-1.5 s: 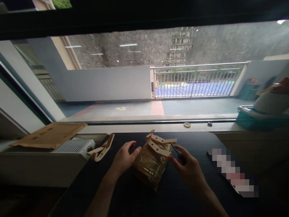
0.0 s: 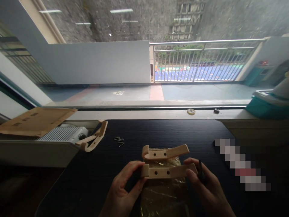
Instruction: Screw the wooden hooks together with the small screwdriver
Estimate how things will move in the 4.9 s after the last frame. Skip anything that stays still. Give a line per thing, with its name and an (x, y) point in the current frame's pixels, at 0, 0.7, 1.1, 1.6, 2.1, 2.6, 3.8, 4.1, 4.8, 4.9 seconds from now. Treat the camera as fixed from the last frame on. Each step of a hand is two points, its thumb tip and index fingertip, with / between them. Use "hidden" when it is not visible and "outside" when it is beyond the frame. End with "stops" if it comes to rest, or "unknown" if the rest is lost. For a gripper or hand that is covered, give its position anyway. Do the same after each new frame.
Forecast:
small black screwdriver: (200, 171) (200, 169) (200, 171) (197, 177) (193, 176) (192, 173) (189, 172) (189, 170) (185, 169) (185, 169)
left hand: (145, 178)/(144, 167) (144, 177)/(143, 167) (144, 178)/(143, 167) (144, 178)/(143, 167) (144, 179)/(144, 168) (145, 179)/(145, 168) (114, 148)/(116, 147) (120, 147)/(121, 147) (163, 174)/(170, 178) (164, 173)/(169, 178)
right hand: (190, 169)/(186, 166) (187, 167)/(184, 165) (185, 167)/(183, 166) (184, 170)/(182, 169) (182, 171)/(182, 171) (181, 170)/(182, 169) (182, 168)/(182, 165) stops

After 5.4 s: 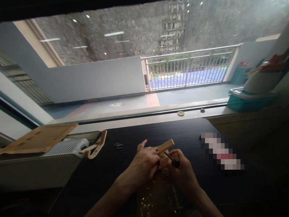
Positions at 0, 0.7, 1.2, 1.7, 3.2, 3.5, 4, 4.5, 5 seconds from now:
small black screwdriver: (173, 160) (173, 160) (182, 158) (170, 158) (158, 159) stops
right hand: (169, 160)/(170, 157) (167, 159)/(170, 158) (177, 159)/(179, 149) (176, 157)/(173, 162) (164, 155)/(167, 162) (163, 157)/(167, 163) (163, 156)/(164, 165) (161, 155)/(160, 165) (163, 158)/(161, 161)

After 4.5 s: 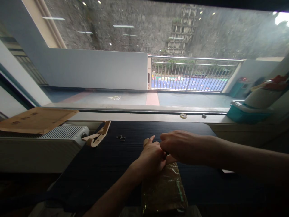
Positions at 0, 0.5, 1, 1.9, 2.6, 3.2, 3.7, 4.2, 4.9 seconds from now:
right hand: (173, 150)/(171, 159) (174, 153)/(171, 155) (172, 151)/(173, 153) (172, 149)/(172, 153) (172, 148)/(174, 152) (171, 151)/(173, 155) (171, 150)/(172, 153) (168, 149)/(173, 153) (168, 147)/(174, 149)

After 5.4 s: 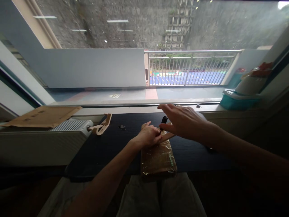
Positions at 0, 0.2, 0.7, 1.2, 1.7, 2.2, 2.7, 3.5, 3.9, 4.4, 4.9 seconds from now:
small black screwdriver: (163, 122) (163, 123) (162, 121) (162, 110) (163, 113) (167, 127) (161, 132) stops
tape-wrapped brown block: (158, 154) (157, 157) (154, 153) (155, 141) (156, 146) (160, 155) stops
wooden hook with two holes: (165, 137) (164, 138) (162, 137) (157, 128) (157, 132) (164, 140) stops
wooden hook with two holes: hidden (163, 129) (163, 128) (162, 124) (162, 126) (161, 128) (158, 128) stops
left hand: (162, 137)/(159, 140) (162, 137)/(157, 140) (161, 137)/(157, 140) (162, 126)/(157, 129) (163, 129)/(157, 132) (163, 138)/(158, 141) (161, 139)/(159, 143) (161, 141)/(162, 143) (162, 139)/(163, 141) (161, 139)/(161, 142) (161, 139)/(160, 143)
right hand: (162, 127)/(161, 114) (174, 174)/(167, 158) (168, 165)/(165, 158) (169, 142)/(171, 146) (170, 151)/(168, 152) (175, 127)/(169, 115) (165, 129)/(167, 132) (163, 134)/(167, 135) (163, 132)/(163, 135) (165, 131)/(166, 134) (165, 130)/(168, 132)

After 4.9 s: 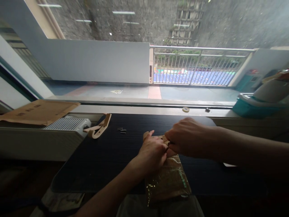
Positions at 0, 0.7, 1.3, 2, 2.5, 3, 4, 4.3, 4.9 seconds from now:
right hand: (175, 144)/(178, 146) (175, 145)/(173, 146) (176, 144)/(178, 149) (175, 143)/(181, 147) (172, 145)/(173, 149) (173, 146)/(173, 148) (171, 145)/(175, 148) (172, 146)/(175, 146) (172, 144)/(177, 145)

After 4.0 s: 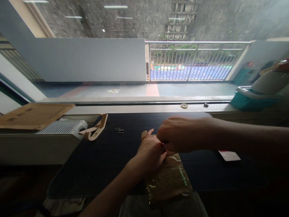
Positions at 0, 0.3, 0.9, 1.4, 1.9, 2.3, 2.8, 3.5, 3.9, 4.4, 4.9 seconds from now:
wooden hook with two holes: (169, 153) (169, 153) (169, 152) (170, 150) (169, 150) (170, 150) (169, 150) (169, 151) (168, 151) (160, 153) (160, 154)
left hand: (167, 151)/(166, 153) (167, 151)/(168, 154) (167, 151)/(167, 155) (167, 151)/(167, 153) (166, 150)/(163, 156) (165, 150)/(166, 154) (164, 151)/(165, 155) (165, 150)/(167, 154) (164, 151)/(168, 154) (152, 159)/(144, 146) (150, 158)/(147, 147)
right hand: (170, 144)/(174, 148) (171, 145)/(175, 145) (171, 143)/(176, 144) (171, 141)/(177, 145) (177, 139)/(180, 145) (173, 143)/(175, 143) (170, 142)/(176, 146) (173, 146)/(177, 149) (171, 148)/(172, 148) (176, 142)/(174, 145) (174, 146)/(167, 142)

